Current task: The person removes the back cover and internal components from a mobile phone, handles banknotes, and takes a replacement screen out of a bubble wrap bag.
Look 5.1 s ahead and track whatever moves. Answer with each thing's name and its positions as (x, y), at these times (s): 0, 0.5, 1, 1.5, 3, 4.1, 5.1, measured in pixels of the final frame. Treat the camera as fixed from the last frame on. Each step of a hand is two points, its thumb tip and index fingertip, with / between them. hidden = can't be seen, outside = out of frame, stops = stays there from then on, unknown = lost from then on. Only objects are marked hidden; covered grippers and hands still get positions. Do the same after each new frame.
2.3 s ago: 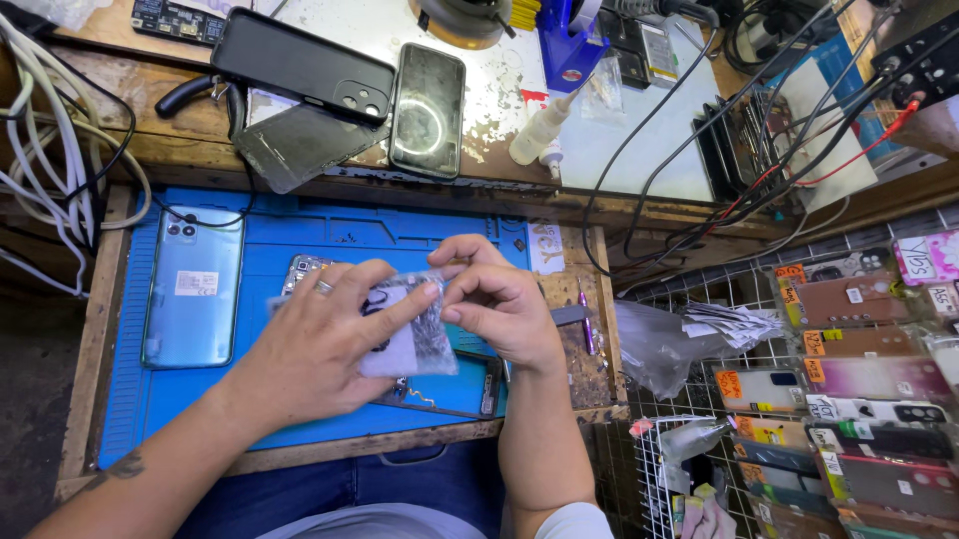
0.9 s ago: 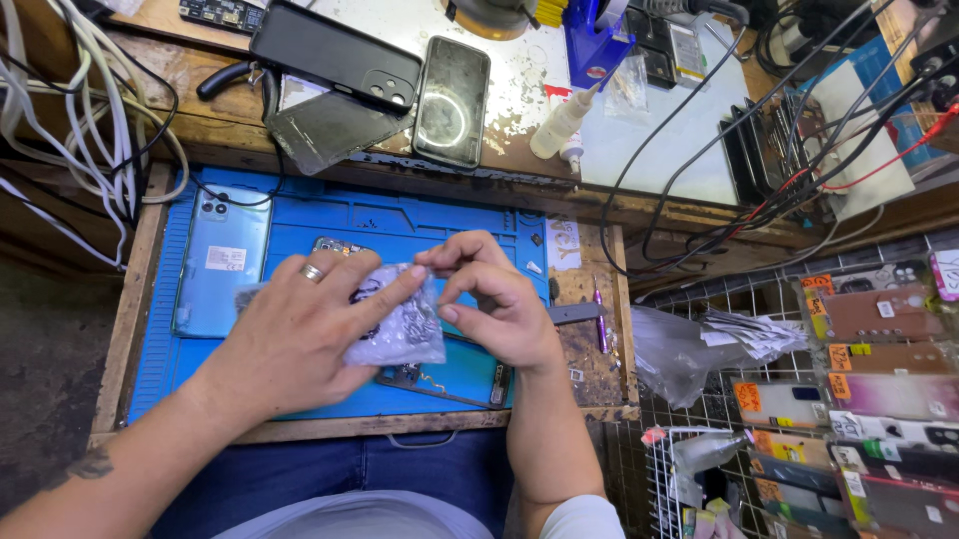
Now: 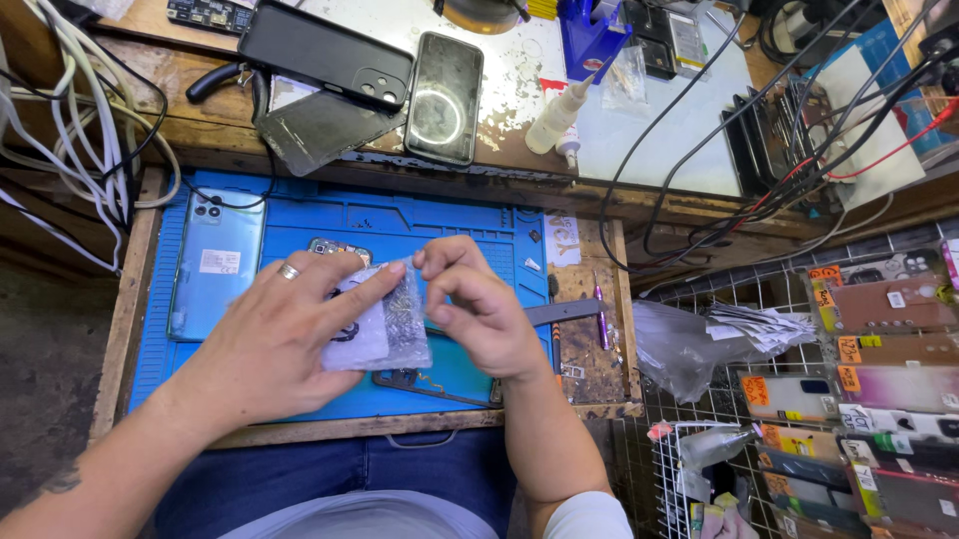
bubble wrap bag: (372, 320) (360, 314) (346, 292) (341, 292) (374, 381) (376, 371) (376, 356)
replacement phone screen: hidden hidden (359, 288) (401, 274) (416, 282) (415, 282) (401, 288)
left hand: (353, 364)/(399, 264) (359, 357)/(354, 237) (354, 327)/(381, 245) (327, 334)/(357, 250) (383, 361)/(404, 326) (376, 366)/(393, 319) (383, 345)/(390, 301)
right hand: (433, 316)/(438, 314) (448, 277)/(451, 253) (413, 294)/(408, 274) (475, 252)/(471, 256) (453, 266)/(446, 264) (451, 264)/(444, 262) (443, 264)/(432, 263)

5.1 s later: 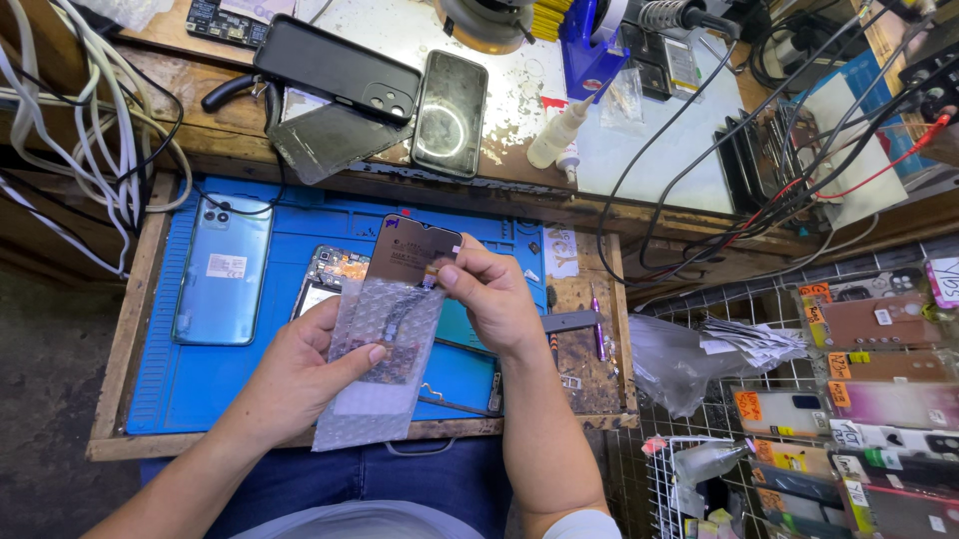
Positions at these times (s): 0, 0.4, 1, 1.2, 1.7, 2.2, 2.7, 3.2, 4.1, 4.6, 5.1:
bubble wrap bag: (375, 364) (328, 283) (357, 340) (355, 349) (334, 299) (316, 250) (265, 77) (281, 81) stops
replacement phone screen: (402, 296) (333, 210) (408, 282) (429, 263) (401, 279) (334, 241) (293, 42) (308, 54) stops
opened phone with exposed circuit board: (325, 292) (325, 292) (325, 292) (325, 292) (325, 292) (325, 292) (325, 292) (325, 292) (335, 300) (332, 283) (358, 257)
phone battery: (318, 301) (318, 301) (318, 301) (318, 301) (318, 301) (318, 301) (318, 301) (318, 301) (332, 311) (330, 297) (358, 275)
left hand: (382, 353)/(390, 309) (331, 271)/(333, 232) (371, 337)/(386, 287) (359, 348)/(373, 297) (342, 284)/(328, 241) (317, 247)/(298, 206) (291, 11)/(286, 1) unknown
right hand: (444, 273)/(433, 273) (464, 256)/(450, 247) (456, 262)/(451, 250) (490, 245)/(487, 236) (460, 252)/(455, 243) (461, 242)/(455, 237) (465, 233)/(458, 226) (488, 235)/(493, 212) (621, 292)/(626, 289) (648, 286)/(654, 285) (395, 274)/(400, 240)

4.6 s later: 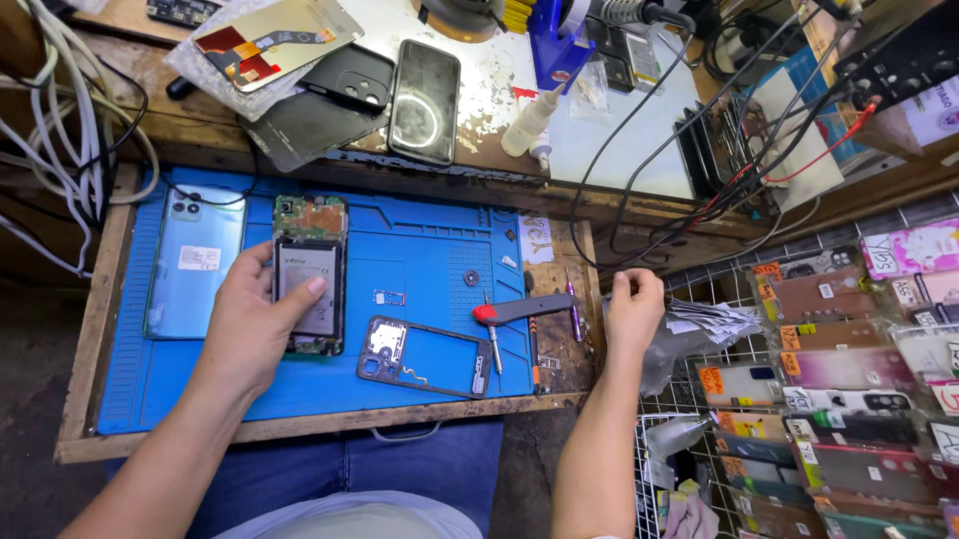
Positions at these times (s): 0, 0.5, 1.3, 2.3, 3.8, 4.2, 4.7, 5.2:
opened phone with exposed circuit board: (309, 275) (328, 244) (300, 232) (299, 240) (259, 217) (268, 227) (268, 229) (282, 234)
phone battery: (307, 290) (339, 266) (319, 263) (312, 264) (408, 242) (419, 256) (415, 251) (412, 248)
left hand: (322, 280)/(298, 242) (329, 241)/(346, 213) (265, 209)/(340, 206) (265, 227)/(335, 234) (189, 201)/(290, 187) (211, 208)/(308, 194) (216, 207)/(312, 194) (231, 210)/(324, 204)
right hand: (618, 272)/(624, 272) (373, 266)/(376, 232) (349, 311)/(350, 268) (337, 309)/(325, 275) (421, 254)/(424, 230) (435, 259)/(442, 231) (423, 257)/(430, 236) (398, 263)/(395, 245)

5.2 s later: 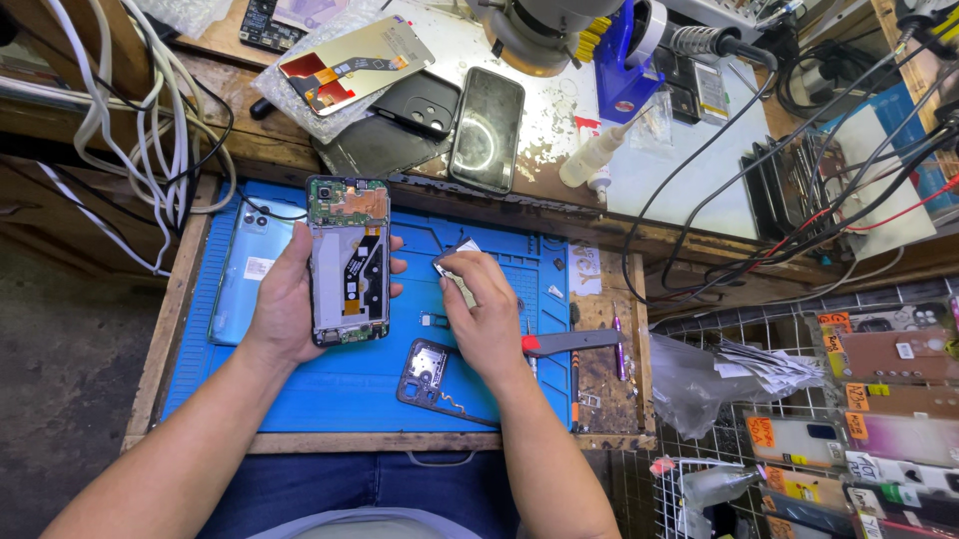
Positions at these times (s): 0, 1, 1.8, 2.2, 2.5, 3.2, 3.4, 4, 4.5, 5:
opened phone with exposed circuit board: (349, 260) (385, 294) (388, 294) (388, 295) (388, 296) (387, 296) (386, 295) (391, 300) (390, 309) (386, 306)
phone battery: (460, 269) (478, 257) stops
left hand: (294, 219)/(378, 218) (351, 254)/(409, 260) (355, 255)/(414, 265) (356, 256)/(413, 268) (357, 258)/(413, 270) (355, 257)/(412, 265) (354, 257)/(413, 265) (364, 265)/(414, 262) (375, 279)/(416, 272) (372, 268)/(415, 267)
right hand: (443, 280)/(442, 262) (421, 283)/(423, 261) (426, 284)/(435, 267) (428, 285)/(435, 269) (428, 286)/(434, 270) (430, 287)/(433, 272) (431, 286)/(431, 271) (424, 288)/(430, 276) stops

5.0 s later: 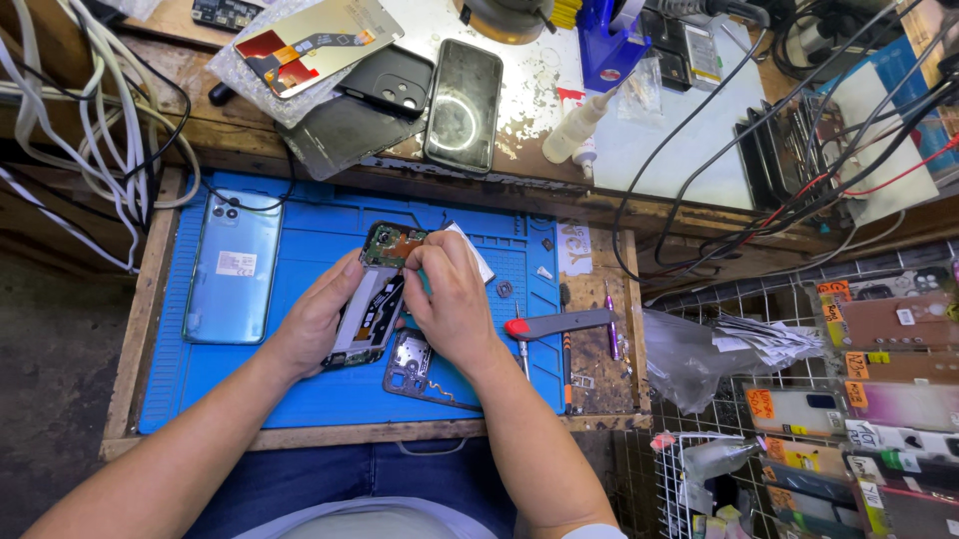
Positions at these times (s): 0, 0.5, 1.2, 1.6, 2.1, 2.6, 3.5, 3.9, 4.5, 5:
left hand: (355, 258)/(402, 255) (356, 259)/(402, 257) (350, 259)/(401, 254) (358, 264)/(407, 259) (358, 269)/(407, 261) (350, 264)/(404, 258) (345, 265)/(406, 275) (392, 314)/(402, 270) stops
right hand: (407, 274)/(415, 262) (407, 275)/(414, 264) (409, 273)/(416, 263) (413, 278)/(421, 266) (414, 281)/(422, 270) (419, 284)/(426, 276) (429, 288)/(439, 273) (431, 278)/(441, 269) stops

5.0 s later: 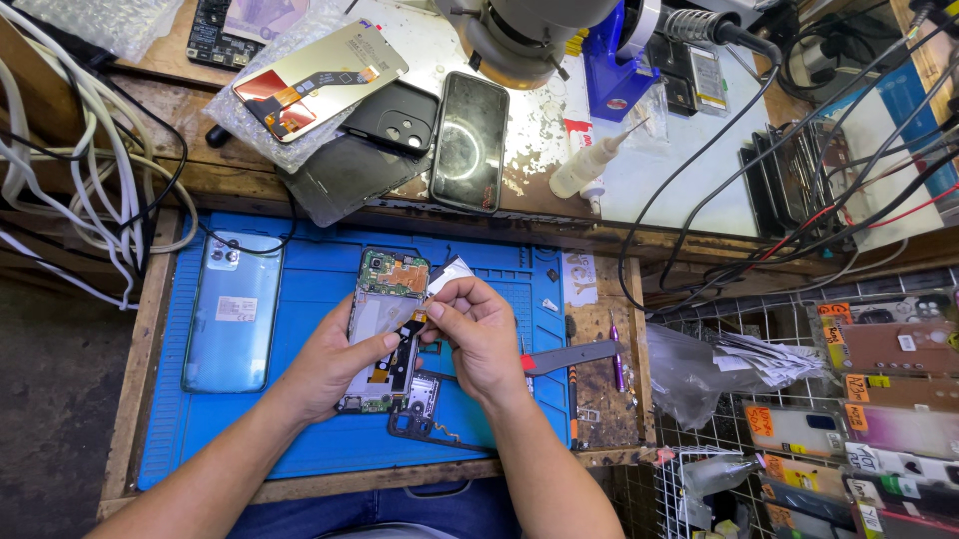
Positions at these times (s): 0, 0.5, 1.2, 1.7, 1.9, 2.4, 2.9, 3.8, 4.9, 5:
opened phone with exposed circuit board: (384, 332) (382, 331) (383, 332) (381, 330) (379, 326) (379, 322) (376, 322) (342, 294) (328, 294) (327, 295)
left hand: (396, 339)/(401, 298) (396, 337)/(403, 297) (394, 335)/(403, 300) (394, 333)/(402, 294) (394, 332)/(399, 289) (394, 331)/(395, 282) (381, 318)/(393, 281) (285, 264)/(368, 249) (272, 295)/(337, 242) (273, 297)/(336, 242)
right hand: (434, 305)/(439, 298) (433, 302)/(439, 297) (432, 298)/(439, 294) (430, 301)/(438, 296) (431, 304)/(438, 297) (430, 307)/(437, 299) (433, 302)/(440, 293) (428, 311)/(428, 296) (388, 346)/(371, 337) (387, 347)/(369, 336)

